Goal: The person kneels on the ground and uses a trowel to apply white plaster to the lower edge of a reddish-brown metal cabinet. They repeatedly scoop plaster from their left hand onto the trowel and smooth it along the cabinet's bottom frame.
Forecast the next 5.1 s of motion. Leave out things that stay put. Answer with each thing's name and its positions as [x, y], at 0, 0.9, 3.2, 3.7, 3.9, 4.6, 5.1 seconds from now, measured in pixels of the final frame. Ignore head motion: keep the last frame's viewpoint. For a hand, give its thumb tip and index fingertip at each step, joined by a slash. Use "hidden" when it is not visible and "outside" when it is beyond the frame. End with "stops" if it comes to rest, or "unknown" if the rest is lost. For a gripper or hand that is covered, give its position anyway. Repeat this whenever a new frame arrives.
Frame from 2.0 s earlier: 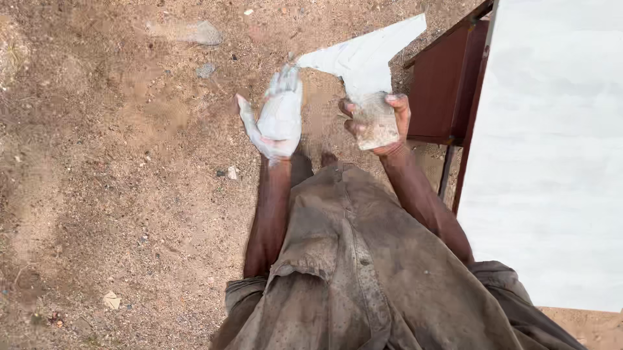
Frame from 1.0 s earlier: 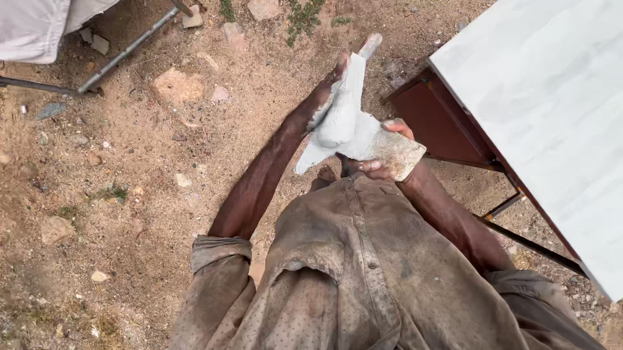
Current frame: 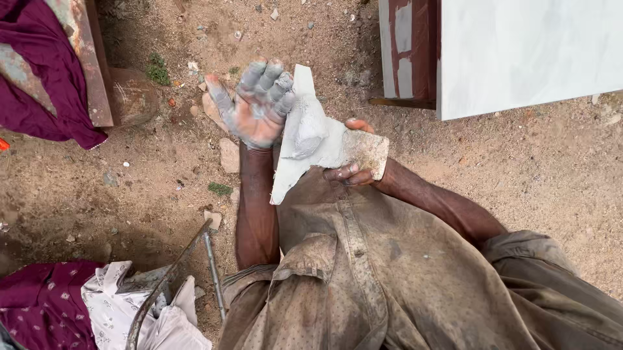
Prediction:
T-shaped plaster-coated trowel: [323, 141] outside hidden hidden hidden [352, 13] [346, 34]
left hand: [217, 77]/[272, 57] outside outside/[346, 19] [336, 8]/[342, 27] [335, 11]/[341, 30] outside outside
right hand: [354, 119]/[318, 137] [262, 32]/outside unknown

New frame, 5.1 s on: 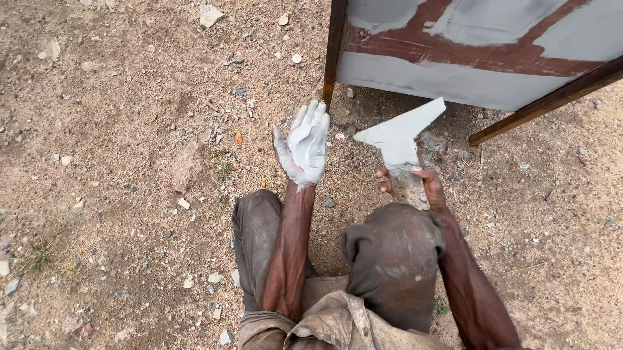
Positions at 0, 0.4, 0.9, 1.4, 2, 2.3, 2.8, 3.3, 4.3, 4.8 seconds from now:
T-shaped plaster-coated trowel: [399, 146] [425, 169] [414, 36] [417, 52] [398, 68] [388, 85] [377, 173] [404, 158] [438, 61] [429, 84]
left hand: [273, 127]/[308, 103] [283, 139]/[332, 125] [267, 173]/[303, 162] [276, 178]/[308, 170] [270, 169]/[302, 160] [282, 136]/[317, 128] [307, 122]/[343, 107] [315, 93]/[359, 96] [310, 179]/[333, 184] [315, 174]/[339, 178]
right hand: [402, 174]/[383, 152] [440, 176]/[410, 165] [396, 43]/[439, 9] [402, 44]/[425, 36] [392, 91]/[414, 57] [374, 118]/[395, 83] [383, 207]/[382, 169] [402, 180]/[405, 151] [416, 71]/[468, 48] [406, 115]/[445, 77]

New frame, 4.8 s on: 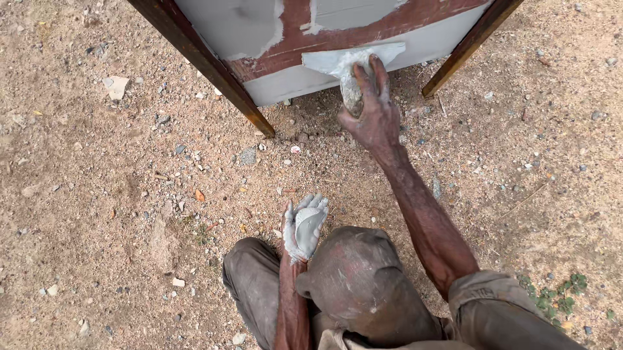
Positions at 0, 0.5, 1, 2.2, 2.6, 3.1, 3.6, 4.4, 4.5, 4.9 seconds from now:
T-shaped plaster-coated trowel: [350, 68] [372, 11] [355, 44] [338, 146] [330, 178] [331, 194] [465, 32] [431, 19] [427, 17] [409, 10]
left hand: [287, 200]/[312, 191] [282, 201]/[309, 190] [286, 194]/[311, 186] [264, 126]/[317, 111] [253, 163]/[291, 124] [276, 119]/[332, 114] [276, 164]/[311, 159] [280, 177]/[313, 172] [281, 179]/[312, 174] [273, 149]/[300, 136]
right hand: [344, 107]/[362, 55] [363, 40]/outside [347, 88]/[369, 39] [354, 191]/[350, 142] [349, 215]/[337, 176] [362, 217]/[346, 182] [457, 40]/[489, 8] unknown

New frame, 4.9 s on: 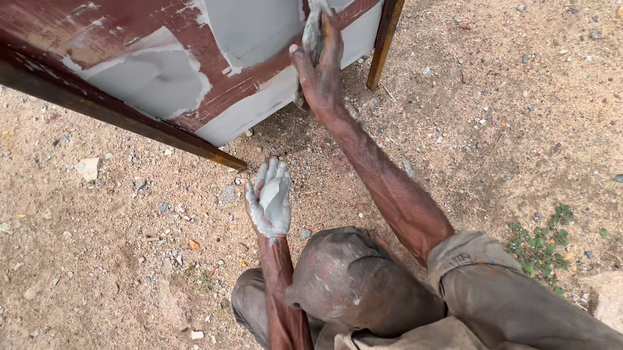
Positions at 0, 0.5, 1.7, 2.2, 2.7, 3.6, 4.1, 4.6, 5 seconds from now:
T-shaped plaster-coated trowel: [313, 27] [298, 188] [337, 24] [375, 91] [303, 194] [307, 55] [329, 180] [345, 155] [316, 192]
left hand: [244, 181]/[267, 160] [248, 173]/[279, 138] [257, 198]/[283, 180] [261, 160]/[285, 139] [244, 186]/[267, 148] [242, 208]/[268, 181] [278, 160]/[300, 145] [238, 174]/[273, 152] [261, 190]/[286, 158]
right hand: [293, 40]/[332, 4] [332, 206]/[311, 165] [344, 60]/[355, 12] [386, 117]/[373, 81] [337, 218]/[313, 184] [307, 58]/[316, 24] [346, 188]/[330, 173] [358, 181]/[336, 154] [343, 218]/[321, 185]

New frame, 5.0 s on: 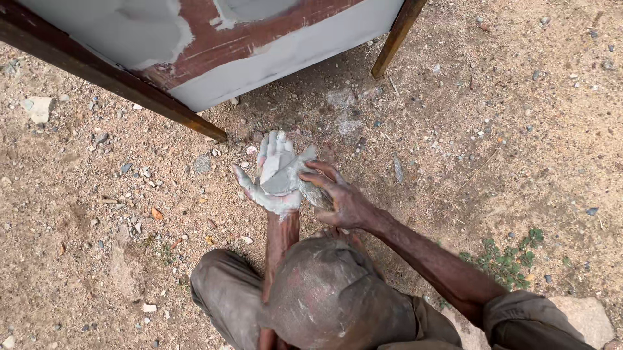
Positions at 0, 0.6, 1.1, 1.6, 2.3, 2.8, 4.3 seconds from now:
T-shaped plaster-coated trowel: [300, 179] [339, 171] [367, 96] [362, 111] [351, 136] [333, 171] [273, 97]
left hand: [240, 168]/[273, 137] [227, 126]/[274, 118] [239, 202]/[267, 193] [242, 216]/[268, 206] [248, 156]/[284, 133] [243, 144]/[271, 124] [236, 229]/[259, 214]
right hand: [323, 211]/[306, 173] [347, 185]/[334, 155] [374, 64]/[371, 68] unknown

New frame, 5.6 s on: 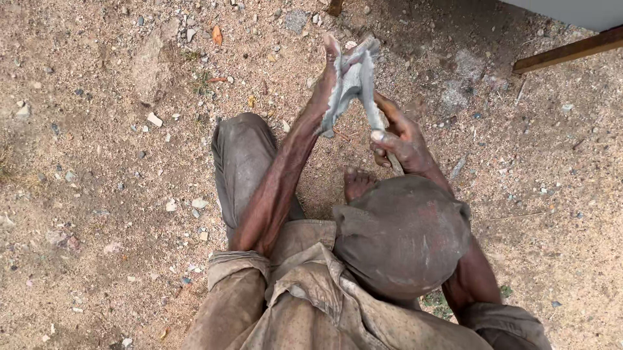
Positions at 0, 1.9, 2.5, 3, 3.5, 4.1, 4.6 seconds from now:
T-shaped plaster-coated trowel: [370, 102] hidden hidden hidden [383, 118] [516, 82] hidden
left hand: [315, 41]/[364, 32] [287, 104]/[313, 99] [293, 104]/[320, 100] [320, 91]/[349, 89] [341, 55]/[377, 46] [294, 70]/[335, 62] [284, 90]/[322, 84]

